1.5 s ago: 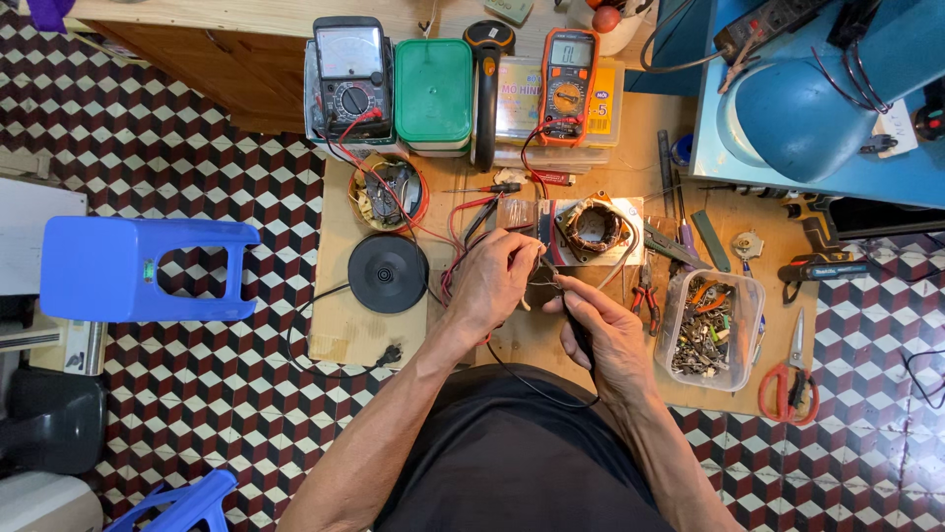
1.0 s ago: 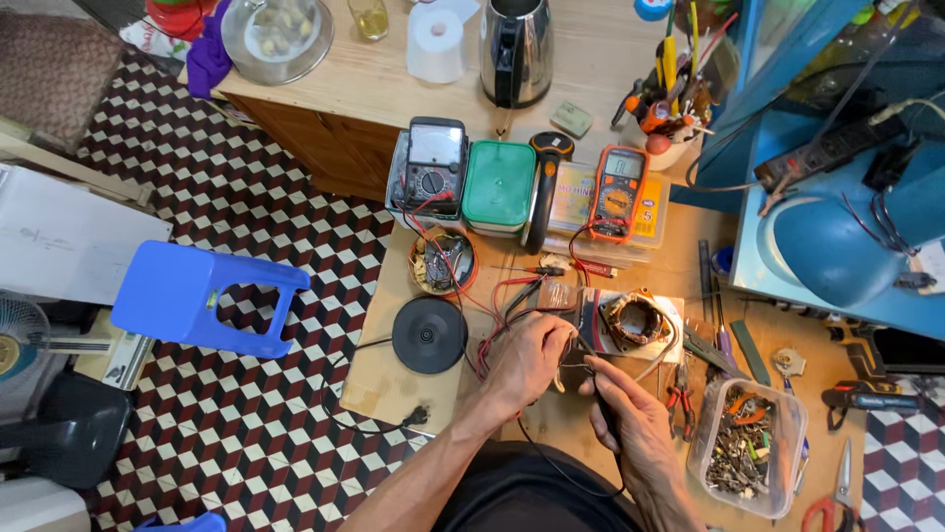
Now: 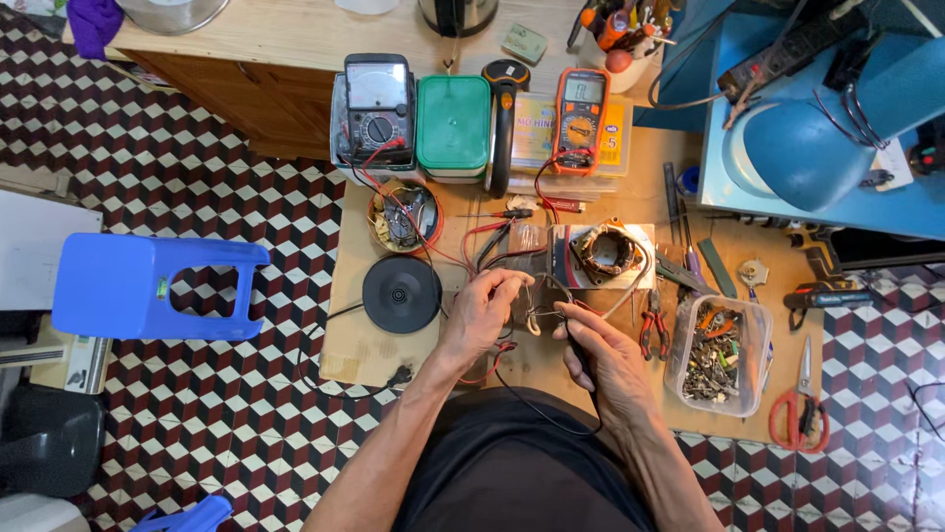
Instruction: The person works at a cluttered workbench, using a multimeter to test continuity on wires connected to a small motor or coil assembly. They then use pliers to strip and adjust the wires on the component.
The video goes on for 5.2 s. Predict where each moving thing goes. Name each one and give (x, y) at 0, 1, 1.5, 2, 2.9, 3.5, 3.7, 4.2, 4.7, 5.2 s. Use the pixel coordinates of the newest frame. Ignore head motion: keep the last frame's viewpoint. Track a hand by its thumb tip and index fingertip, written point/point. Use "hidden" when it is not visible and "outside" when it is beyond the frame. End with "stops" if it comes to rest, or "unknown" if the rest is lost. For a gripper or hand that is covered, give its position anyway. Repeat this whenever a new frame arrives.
red and black multimeter test leads: (576, 347) (488, 339) (474, 327) (462, 324) (477, 272) (488, 232) (499, 211) (492, 236) (443, 319) (527, 47)
left hand: (515, 282)/(527, 283) (495, 339)/(488, 349) (514, 361)/(517, 341) (495, 356)/(498, 347) (490, 279)/(486, 264) (514, 182)/(511, 196) (521, 155)/(523, 174) (486, 145)/(508, 137) (421, 286)/(443, 314) (539, 14)/outside
right hand: (576, 328)/(560, 306) (531, 327)/(533, 294) (652, 424)/(634, 439) (632, 451)/(617, 452) (632, 450)/(629, 447) (611, 442)/(607, 440) (591, 421)/(581, 430) (447, 259)/(437, 261) (537, 68)/(509, 90) (573, 379)/(563, 372)

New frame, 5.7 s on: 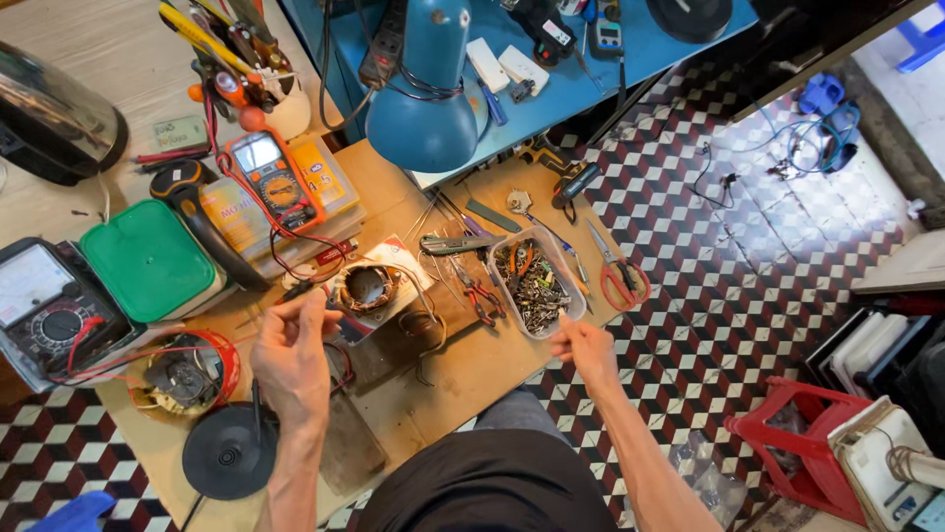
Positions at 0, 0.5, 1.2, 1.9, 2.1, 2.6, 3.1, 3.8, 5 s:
motor stator coil with lead wires: (366, 285) (366, 285) (366, 285) (378, 271) (382, 259) (381, 266) (377, 268) stops
orange-handled cutting pliers: (518, 260) (518, 260) (541, 245) (561, 229) (538, 271) (504, 279) (489, 290) (437, 275) (432, 279)
left hand: (315, 297)/(318, 302) (405, 333)/(423, 338) (425, 336)/(428, 334) (419, 266)/(333, 278) (421, 235)/(329, 252) (413, 278)/(334, 229) (404, 285)/(341, 221) (400, 279)/(339, 243) (397, 277)/(340, 242)
right hand: (566, 321)/(557, 334) (501, 313)/(496, 295) (543, 270)/(525, 259) (547, 230)/(547, 250) (527, 278)/(528, 292) (499, 291)/(491, 303) (485, 298)/(477, 316) (434, 279)/(434, 301) (431, 274)/(447, 293)

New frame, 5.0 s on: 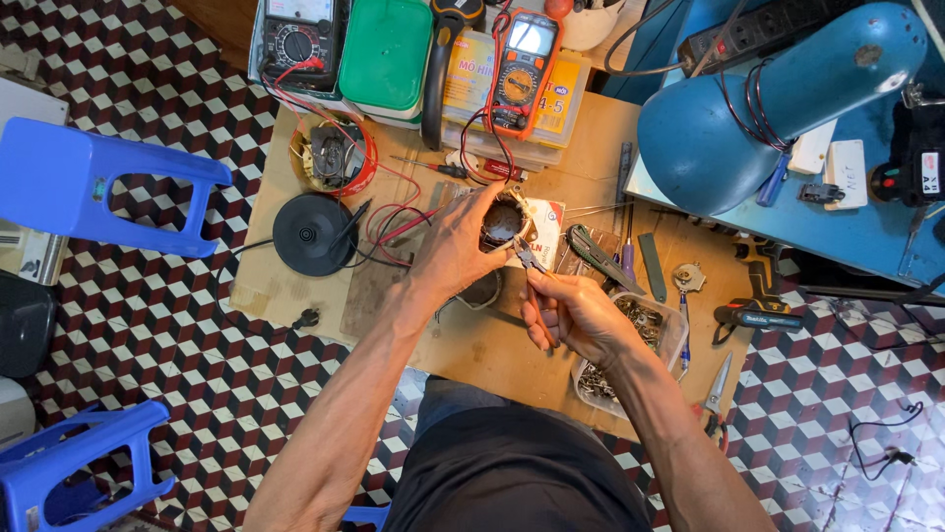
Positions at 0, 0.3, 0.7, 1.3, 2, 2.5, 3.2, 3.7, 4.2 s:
orange-handled cutting pliers: (536, 281) (536, 275) (541, 283) (581, 329) (589, 346) (572, 342) (564, 265) (557, 239) (557, 237)
left hand: (512, 247)/(501, 180) (513, 251)/(505, 181) (516, 251)/(497, 172) (508, 227)/(506, 222) (508, 220)/(503, 221) (477, 256)/(465, 240) (493, 263)/(488, 254) (485, 248)/(493, 259) (488, 246)/(496, 259)
right hand: (538, 273)/(533, 298) (537, 269)/(532, 304) (529, 290)/(541, 317) (573, 327)/(556, 345) (573, 351)/(556, 351) (565, 350)/(550, 342) (545, 272)/(543, 268) (534, 246)/(531, 242) (526, 237)/(529, 238)

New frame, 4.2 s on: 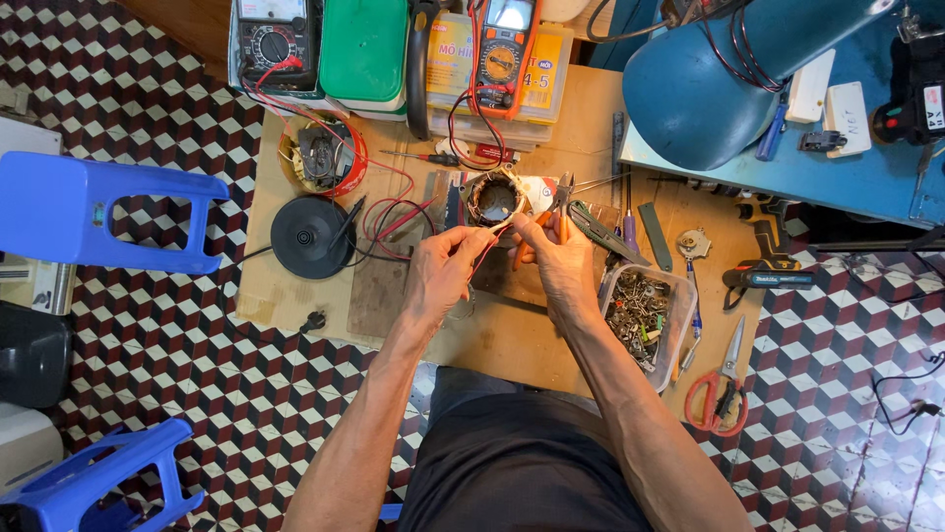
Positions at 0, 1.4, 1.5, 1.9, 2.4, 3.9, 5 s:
motor stator coil with lead wires: (495, 199) (501, 203) (500, 201) (502, 203) (504, 197) (507, 199) (505, 227)
orange-handled cutting pliers: (552, 216) (546, 336) (550, 347) (556, 363) (558, 345) (541, 384) (528, 369)
left hand: (484, 231)/(494, 244) (494, 339)/(509, 337) (495, 336)/(509, 332) (502, 336)/(514, 331) (523, 375)/(531, 355) (459, 358)/(459, 350) (457, 386)/(465, 369)
right hand: (521, 219)/(524, 220) (534, 340)/(525, 341) (540, 346)/(529, 354) (535, 374)/(533, 368) (537, 348)/(529, 348) (531, 391)/(525, 390) (513, 382)/(518, 365)

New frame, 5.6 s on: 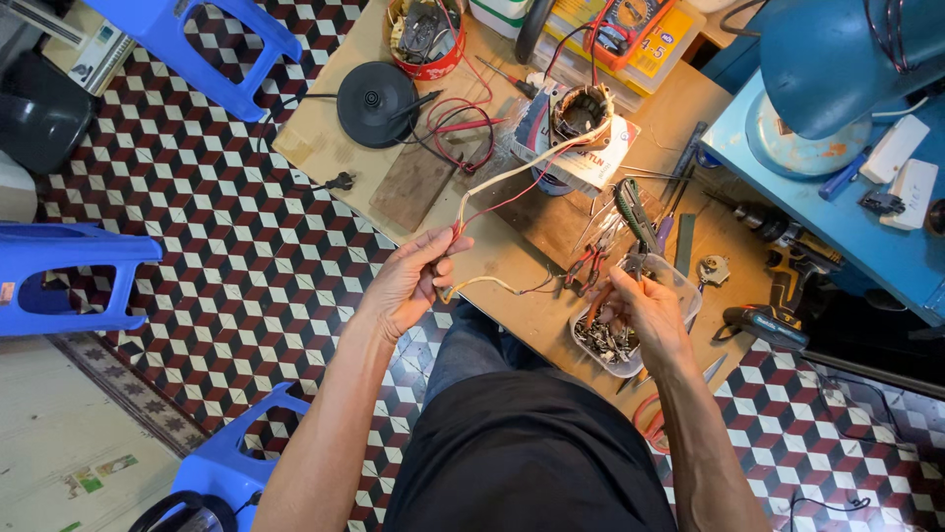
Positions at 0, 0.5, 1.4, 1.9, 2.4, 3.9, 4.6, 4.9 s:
motor stator coil with lead wires: (580, 115) (582, 117) (581, 112) (568, 116) (563, 128) (584, 118) stops
orange-handled cutting pliers: (620, 285) (598, 290) (589, 289) (607, 267) (590, 262) (571, 204) (581, 215) (581, 207)
left hand: (443, 232)/(456, 230) (446, 234)/(459, 232) (442, 232)/(462, 229) (540, 183)/(508, 121) (560, 165)/(568, 100) (573, 153)/(571, 138) (581, 158)/(580, 138) (570, 132)/(568, 119)
right hand: (617, 270)/(599, 292) (587, 286)/(580, 298) (578, 292)/(570, 292) (605, 269)/(582, 265) (594, 253)/(570, 257) (573, 200)/(547, 213) (580, 210)/(554, 223) (582, 202)/(554, 215)

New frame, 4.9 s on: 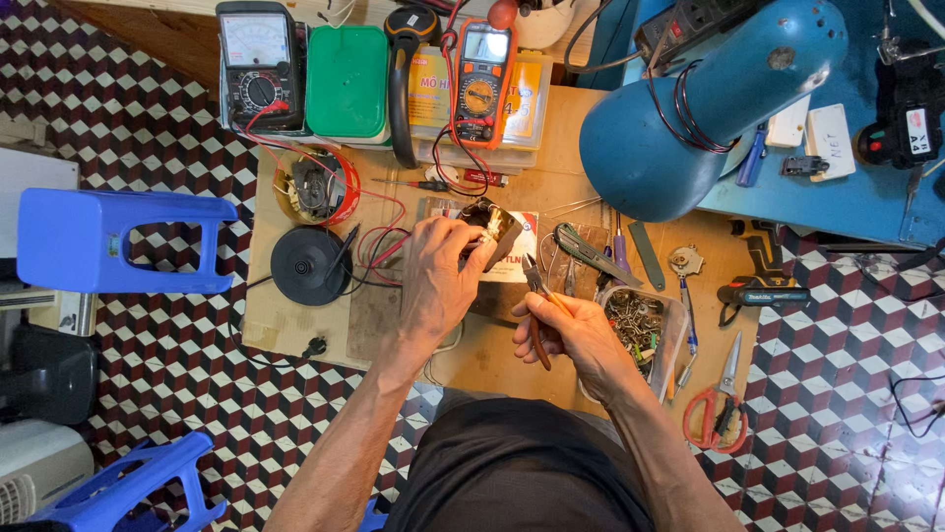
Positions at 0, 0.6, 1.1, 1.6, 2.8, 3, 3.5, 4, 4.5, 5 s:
motor stator coil with lead wires: (489, 231) (489, 238) (493, 237) (494, 238) (490, 244) (490, 245) (492, 251) (495, 255) (494, 253) (489, 237)
orange-handled cutting pliers: (539, 297) (531, 298) (513, 278) (514, 282) (537, 300) (536, 301) (531, 309) (533, 316) (532, 315) (512, 293)
left hand: (488, 247)/(480, 234) (478, 242)/(476, 234) (481, 247)/(479, 236) (483, 253)/(481, 241) (482, 271)/(481, 252) (481, 272)/(480, 253) (486, 284)/(485, 264) (490, 290)/(491, 269) (490, 290)/(492, 271) (477, 254)/(477, 238)
right hand: (537, 297)/(520, 315) (529, 292)/(511, 312) (510, 279)/(493, 300) (511, 282)/(496, 305) (531, 305)/(514, 325) (529, 307)/(521, 336) (523, 314)/(510, 334) (523, 324)/(514, 343) (525, 325)/(513, 339) (511, 298)/(495, 311)

